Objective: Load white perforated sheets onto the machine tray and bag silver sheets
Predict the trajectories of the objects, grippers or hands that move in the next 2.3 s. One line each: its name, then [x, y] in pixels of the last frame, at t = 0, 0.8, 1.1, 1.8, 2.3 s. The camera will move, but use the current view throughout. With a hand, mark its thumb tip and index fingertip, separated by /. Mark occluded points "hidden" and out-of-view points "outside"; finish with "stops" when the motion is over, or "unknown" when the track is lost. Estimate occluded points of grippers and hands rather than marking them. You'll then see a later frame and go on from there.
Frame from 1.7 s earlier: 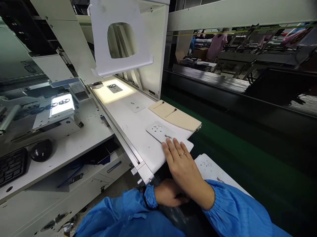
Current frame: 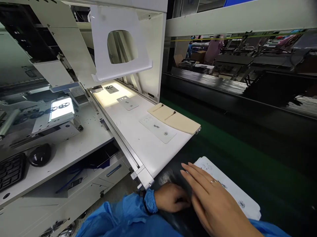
left hand: [188, 207]/[190, 205] [190, 223]/[188, 222] [134, 153]/[139, 148] [133, 123]/[135, 122] [139, 137]/[140, 135]
right hand: [196, 188]/[181, 171] [211, 199]/[212, 180] [213, 200]/[213, 180] [215, 199]/[214, 182] [214, 196]/[215, 179]

